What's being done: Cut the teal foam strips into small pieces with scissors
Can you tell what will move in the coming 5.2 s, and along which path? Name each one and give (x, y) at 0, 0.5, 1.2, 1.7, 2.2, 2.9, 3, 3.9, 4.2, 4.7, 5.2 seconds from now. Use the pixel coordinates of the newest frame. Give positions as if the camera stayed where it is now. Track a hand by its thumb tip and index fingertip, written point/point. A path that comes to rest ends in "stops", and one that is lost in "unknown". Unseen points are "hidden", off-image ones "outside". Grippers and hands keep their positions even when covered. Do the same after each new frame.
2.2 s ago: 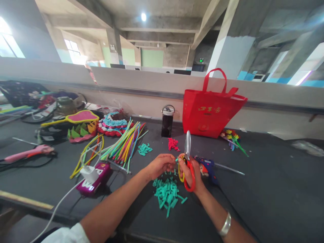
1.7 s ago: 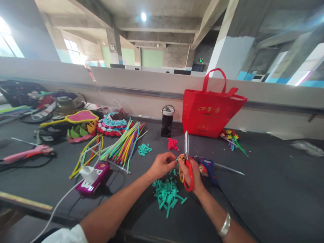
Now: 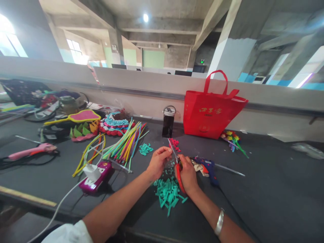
red and yellow handled scissors: (178, 163) (184, 160) (178, 162) (178, 159) (178, 160) (177, 160) (177, 160) (177, 160) (177, 160) (177, 161) (181, 159)
right hand: (180, 165)/(176, 159) (181, 161)/(179, 157) (180, 162)/(179, 154) (180, 162)/(179, 153) (179, 162)/(179, 153) (178, 162)/(179, 153) (178, 162)/(178, 154) (179, 163)/(178, 155) stops

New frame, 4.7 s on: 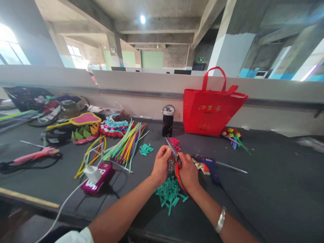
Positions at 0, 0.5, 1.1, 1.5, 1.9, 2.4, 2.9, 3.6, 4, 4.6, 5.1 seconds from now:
red and yellow handled scissors: (177, 160) (181, 158) (183, 158) (183, 157) (183, 158) (183, 159) (183, 158) (184, 160) (178, 161) stops
short teal foam strip: (170, 148) (170, 146) (146, 145) hidden hidden hidden hidden hidden hidden hidden hidden
short teal foam strip: hidden hidden hidden hidden hidden hidden (176, 167) (165, 146) (166, 145) (166, 146) (168, 148)
left hand: (172, 149)/(171, 154) (171, 148)/(171, 153) (147, 147)/(147, 148) (151, 150)/(153, 149) (173, 180)/(170, 181) (172, 182)/(174, 183) (176, 169)/(174, 169) (166, 147)/(167, 148) (165, 146)/(166, 146) (168, 149)/(167, 150) (170, 150)/(169, 151)

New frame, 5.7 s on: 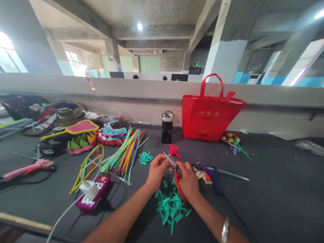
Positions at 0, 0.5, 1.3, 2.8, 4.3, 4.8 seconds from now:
red and yellow handled scissors: (176, 171) (177, 171) (182, 167) (176, 175) (178, 172) (177, 172)
short teal foam strip: (169, 157) (169, 158) (174, 164) (169, 159) (169, 157) (170, 157)
left hand: (170, 160)/(169, 162) (170, 160)/(170, 161) (174, 166)/(173, 169) (171, 161)/(171, 164) stops
right hand: (179, 173)/(175, 165) (181, 174)/(175, 166) (176, 166)/(172, 164) (180, 175)/(175, 162) (180, 172)/(177, 163) (182, 175)/(176, 165)

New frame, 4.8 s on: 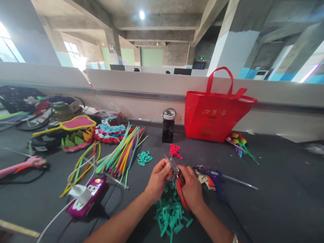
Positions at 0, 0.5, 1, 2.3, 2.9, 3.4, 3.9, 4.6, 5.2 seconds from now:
red and yellow handled scissors: (178, 175) (177, 175) (178, 176) (183, 174) (182, 175) (181, 173) (180, 172) (182, 171) (183, 172)
short teal foam strip: (171, 160) (171, 161) (171, 161) (167, 158) (143, 154) (167, 157) (166, 159) (150, 161) hidden
left hand: (170, 164)/(171, 170) (171, 165)/(172, 171) (171, 165)/(171, 171) (168, 162)/(167, 161) (146, 157)/(143, 157) (170, 161)/(166, 158) (167, 161)/(164, 159) (151, 167)/(153, 165) (163, 189)/(166, 191)
right hand: (182, 179)/(176, 168) (182, 178)/(177, 168) (180, 178)/(176, 170) (182, 173)/(181, 166) (180, 174)/(180, 167) (181, 173)/(181, 165) (182, 174)/(180, 165) (183, 173)/(182, 164) (184, 174)/(183, 164)

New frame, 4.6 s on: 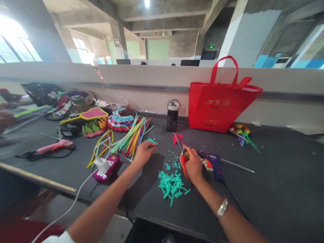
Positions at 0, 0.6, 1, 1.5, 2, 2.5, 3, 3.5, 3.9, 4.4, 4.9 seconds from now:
red and yellow handled scissors: (183, 153) (183, 154) (182, 160) (187, 155) (182, 157) (185, 158) (181, 158) (177, 158) (178, 157) stops
short teal foam strip: hidden hidden (172, 157) (174, 148) (169, 144) (178, 155) (169, 144) stops
left hand: (156, 149)/(157, 147) (165, 167)/(168, 169) (174, 158)/(173, 159) (174, 150)/(172, 150) (171, 147)/(170, 149) (179, 155)/(178, 157) (171, 148)/(170, 149) stops
right hand: (183, 155)/(183, 148) (184, 155)/(183, 148) (178, 157)/(178, 150) (183, 154)/(181, 154) (181, 156)/(181, 150) (182, 156)/(181, 153) (181, 158)/(181, 149) (181, 160)/(179, 151) (181, 160)/(179, 152) (181, 160)/(178, 153) (181, 156)/(180, 152)

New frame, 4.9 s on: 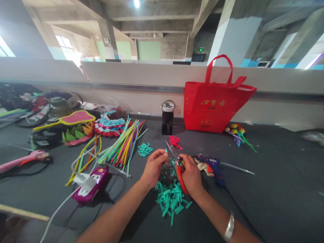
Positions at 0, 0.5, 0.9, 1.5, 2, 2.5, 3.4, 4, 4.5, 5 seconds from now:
red and yellow handled scissors: (179, 165) (183, 161) (198, 202) (201, 202) (187, 204) (182, 209) (182, 202) (184, 207) (197, 210) (198, 214)
short teal foam strip: (166, 151) (167, 154) (179, 203) (181, 203) (166, 189) (171, 185) (174, 180) (176, 185) (178, 205) (180, 217)
left hand: (168, 155)/(167, 155) (169, 161)/(167, 161) (179, 216)/(178, 224) (184, 219)/(180, 215) (164, 196)/(166, 197) (172, 193)/(173, 196) (175, 182)/(176, 186) (177, 191)/(176, 194) (177, 212)/(177, 222) (180, 225)/(180, 225)
right hand: (180, 163)/(178, 158) (178, 164)/(178, 159) (185, 207)/(177, 195) (185, 202)/(181, 200) (182, 204)/(180, 187) (186, 214)/(178, 193) (184, 208)/(176, 194) (183, 210)/(177, 202) (182, 212)/(177, 202) (184, 214)/(181, 217)

